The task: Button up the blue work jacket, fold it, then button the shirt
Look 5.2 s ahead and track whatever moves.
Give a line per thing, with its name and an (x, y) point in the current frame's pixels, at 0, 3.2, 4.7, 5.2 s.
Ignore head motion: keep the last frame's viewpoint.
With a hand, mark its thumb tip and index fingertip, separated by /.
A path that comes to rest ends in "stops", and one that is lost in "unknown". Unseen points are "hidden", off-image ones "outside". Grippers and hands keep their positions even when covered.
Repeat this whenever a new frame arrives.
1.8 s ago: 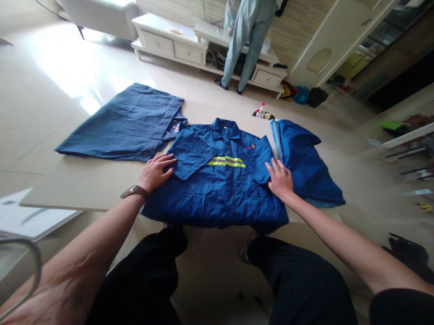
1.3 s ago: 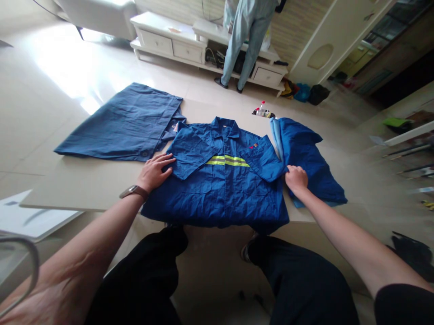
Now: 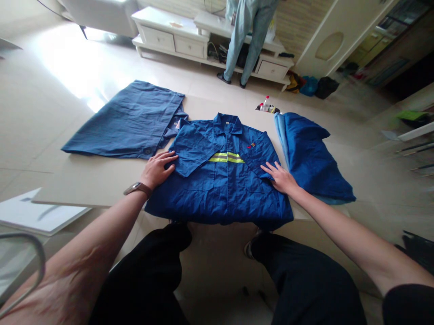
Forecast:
bright blue work jacket with reflective stripe: (222, 173) (243, 178) (232, 173) hidden
left hand: (175, 165)/(180, 157) (129, 150)/(123, 136) unknown
right hand: (269, 178)/(261, 166) (356, 170)/(343, 162) (313, 183)/(309, 173) unknown

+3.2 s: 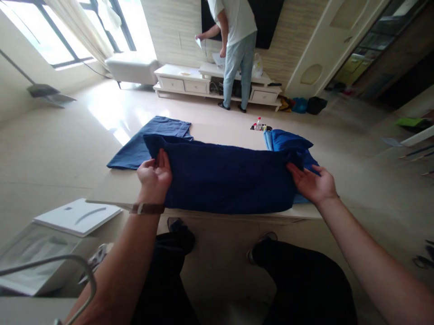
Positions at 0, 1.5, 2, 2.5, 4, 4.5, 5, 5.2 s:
bright blue work jacket with reflective stripe: (227, 176) (226, 178) hidden hidden (296, 162) stops
slate blue short-sleeved work shirt: (146, 140) (146, 140) (146, 140) (146, 140) (148, 145) (206, 172) (215, 175) (212, 176)
right hand: (308, 167)/(301, 162) (283, 179)/(281, 173) unknown

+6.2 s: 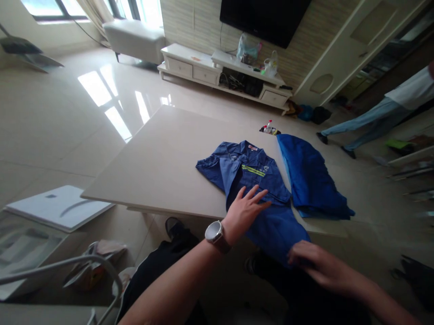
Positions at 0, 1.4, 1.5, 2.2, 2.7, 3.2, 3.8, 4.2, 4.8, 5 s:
slate blue short-sleeved work shirt: (251, 185) (252, 190) (250, 190) (231, 170) (244, 169) (250, 168) (254, 167) (253, 168) stops
left hand: (256, 209)/(271, 203) (219, 185)/(215, 169) (223, 199)/(223, 181) (215, 159)/(212, 145) (221, 206)/(217, 203) (225, 204)/(224, 205) (241, 198)/(241, 198) (245, 204)/(244, 198) (241, 199)/(242, 199) (242, 198)/(243, 198)
right hand: (300, 264)/(293, 267) (278, 201)/(278, 191) (262, 212)/(261, 197) (241, 167)/(243, 156) (260, 214)/(258, 212) (246, 212)/(244, 210) (238, 206)/(240, 205) (246, 199)/(244, 204) stops

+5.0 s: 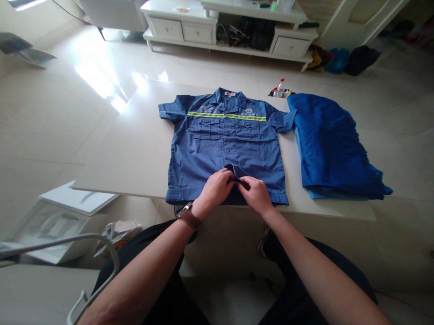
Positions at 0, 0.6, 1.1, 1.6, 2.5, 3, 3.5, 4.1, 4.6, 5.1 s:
slate blue short-sleeved work shirt: (226, 145) (226, 147) (225, 147) (226, 149) (225, 149) (225, 149) (225, 150) (226, 150) (225, 151) (226, 155)
left hand: (233, 181)/(234, 181) (232, 181)/(233, 187) (231, 182)/(232, 190) (234, 183)/(234, 187) (235, 184)/(235, 189) (236, 185)/(236, 190) (236, 184)/(234, 191) (235, 183)/(235, 186) (236, 185)/(236, 188) (239, 200)/(242, 199)
right hand: (238, 183)/(236, 185) (242, 182)/(238, 185) (241, 183)/(245, 189) (239, 182)/(241, 185) (236, 181)/(243, 185) (239, 178)/(244, 185) (239, 178)/(246, 185) (235, 183)/(240, 182) (238, 180)/(245, 184) (264, 163)/(269, 168)

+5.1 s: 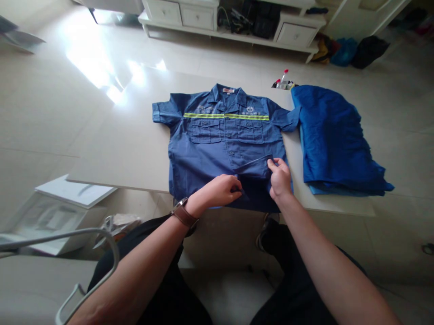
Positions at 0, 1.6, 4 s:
left hand: (240, 194)/(242, 194) (236, 183)/(236, 184) unknown
right hand: (266, 158)/(271, 163) (247, 181)/(245, 182) (251, 182)/(245, 184)

